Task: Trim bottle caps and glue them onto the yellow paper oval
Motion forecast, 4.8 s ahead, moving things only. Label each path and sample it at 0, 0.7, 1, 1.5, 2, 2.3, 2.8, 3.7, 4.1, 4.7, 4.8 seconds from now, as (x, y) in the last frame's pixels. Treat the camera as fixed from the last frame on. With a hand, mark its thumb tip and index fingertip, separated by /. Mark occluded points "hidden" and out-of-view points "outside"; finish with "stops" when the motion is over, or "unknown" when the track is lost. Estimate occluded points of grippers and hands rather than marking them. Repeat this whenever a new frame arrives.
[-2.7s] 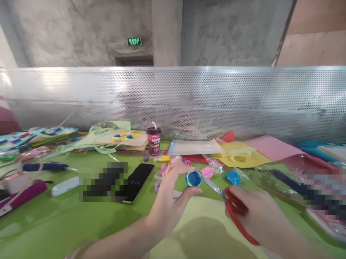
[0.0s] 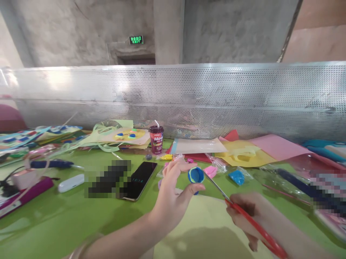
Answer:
red-handled scissors: (234, 205) (235, 206) (235, 205) (231, 199) (227, 199) (226, 209) (235, 191) (231, 193) (232, 201) (231, 198) (231, 197)
blue bottle cap with yellow-green rim: (196, 176) (193, 171) (193, 171) (187, 164) (186, 164) (187, 164) (201, 176) (200, 178) stops
left hand: (202, 182)/(196, 169) (192, 175)/(198, 165) (194, 176)/(199, 167) (187, 165)/(191, 164) (186, 159)/(186, 168) (182, 156)/(184, 172) (205, 182)/(203, 167) (203, 182)/(194, 176) (199, 178)/(195, 175) (200, 181)/(193, 175) (200, 181)/(193, 175)
right hand: (232, 216)/(238, 224) (229, 220)/(247, 233) (234, 211)/(252, 226) (235, 201)/(240, 209) (238, 199)/(236, 203) (236, 205)/(237, 210) (242, 192)/(243, 196) (241, 195)/(243, 203) (241, 206)/(248, 216) (243, 203)/(248, 215) (244, 203)/(249, 215)

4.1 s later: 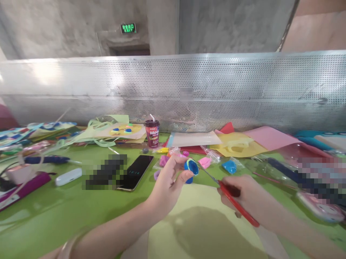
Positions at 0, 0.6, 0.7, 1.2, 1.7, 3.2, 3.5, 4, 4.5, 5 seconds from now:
red-handled scissors: (223, 187) (221, 184) (222, 184) (221, 184) (222, 186) (230, 186) (225, 180) (225, 180) (225, 180) (223, 185)
blue bottle cap with yellow-green rim: (191, 167) (190, 167) (190, 167) (190, 166) (190, 165) (190, 162) (191, 163) (191, 164) (191, 164) (188, 161)
left hand: (190, 167)/(187, 164) (191, 169)/(185, 164) (191, 169)/(185, 164) (191, 169)/(186, 163) (188, 167)/(185, 164) (184, 164)/(188, 157) (186, 165)/(188, 157) (188, 167)/(188, 161) (188, 164)/(186, 162) (183, 155)/(185, 162)
right hand: (230, 191)/(235, 200) (233, 189)/(235, 198) (233, 189)/(237, 198) (230, 190)/(234, 198) (230, 193)/(236, 200) (226, 189)/(237, 198) (228, 183)/(233, 190) (231, 180)/(233, 185) (231, 179)/(234, 183) (226, 191)/(236, 198)

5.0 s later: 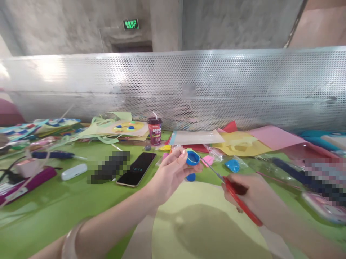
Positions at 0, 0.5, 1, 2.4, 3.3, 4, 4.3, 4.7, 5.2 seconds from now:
red-handled scissors: (227, 183) (228, 188) (227, 186) (220, 193) (226, 174) (222, 182) (223, 182) (224, 187) (230, 188)
blue bottle cap with yellow-green rim: (192, 158) (189, 157) (189, 158) (200, 169) (197, 166) (193, 160) (193, 161) (193, 160) (197, 162)
left hand: (187, 153)/(189, 160) (185, 150)/(186, 160) (187, 152)/(187, 158) (201, 173)/(200, 163) (191, 161)/(196, 163) (198, 169)/(188, 158) (199, 170)/(186, 160) (198, 169)/(187, 159) (201, 171)/(191, 160)
right hand: (230, 190)/(240, 197) (221, 197)/(231, 207) (221, 193)/(234, 207) (228, 196)/(226, 196) (230, 178)/(233, 178) (227, 186)/(234, 193) (228, 186)/(234, 193) (226, 190)/(234, 199) (222, 192)/(233, 201)

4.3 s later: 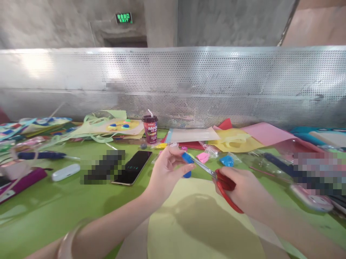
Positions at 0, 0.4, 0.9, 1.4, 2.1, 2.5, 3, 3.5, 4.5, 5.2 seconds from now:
red-handled scissors: (217, 178) (218, 182) (224, 183) (219, 178) (219, 178) (219, 178) (218, 178) (221, 184) (241, 157) (221, 176)
blue bottle cap with yellow-green rim: (188, 158) (188, 157) (191, 159) (189, 157) (188, 158) (188, 157) (187, 158) (188, 156) (194, 166) (190, 159)
right hand: (222, 181)/(227, 187) (220, 184)/(227, 193) (216, 187)/(227, 195) (225, 183)/(228, 190) (225, 183)/(231, 191) (228, 184)/(233, 190) (225, 182)/(231, 190) (218, 191)/(222, 195) (230, 160)/(236, 171) (226, 181)/(233, 186)

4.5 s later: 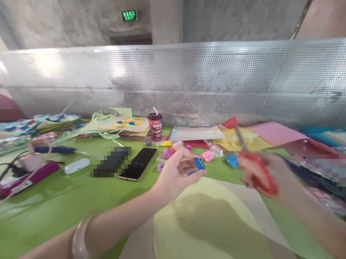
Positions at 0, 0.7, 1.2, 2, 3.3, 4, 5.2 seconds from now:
red-handled scissors: (249, 158) (229, 176) (229, 175) (229, 175) hidden (234, 168) (230, 179)
blue bottle cap with yellow-green rim: (200, 164) (196, 157) (195, 157) (195, 157) (198, 160) (201, 161) (199, 158)
left hand: (202, 168)/(191, 159) (200, 167)/(188, 157) (199, 165)/(187, 157) (199, 165)/(188, 157) (203, 172)/(196, 161) (196, 160)/(202, 159) (194, 155)/(200, 159)
right hand: (236, 160)/(242, 172) (232, 181)/(239, 187) (230, 178)/(235, 183) (229, 179)/(237, 186) unknown

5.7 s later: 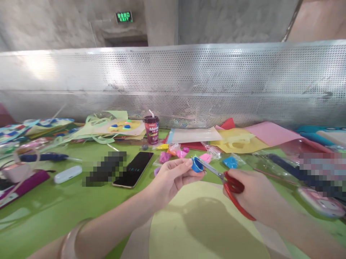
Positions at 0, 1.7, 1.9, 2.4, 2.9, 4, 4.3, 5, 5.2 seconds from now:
red-handled scissors: (226, 181) (232, 197) stops
blue bottle cap with yellow-green rim: (197, 165) (202, 173) (207, 181) (208, 185) (208, 185) (209, 187) stops
left hand: (191, 161)/(196, 166) (197, 171)/(205, 168) (203, 177)/(209, 168) (205, 181)/(213, 176) (205, 182)/(210, 174) (205, 180)/(205, 181) (206, 182)/(205, 186) (202, 178)/(204, 186) (202, 178)/(206, 187)
right hand: (231, 182)/(239, 191) (225, 172)/(228, 182) (218, 181)/(214, 181) (220, 187)/(221, 192) (219, 185)/(219, 192) (220, 186)/(217, 194) (220, 190)/(220, 196) (219, 188)/(218, 194) (221, 190)/(222, 194)

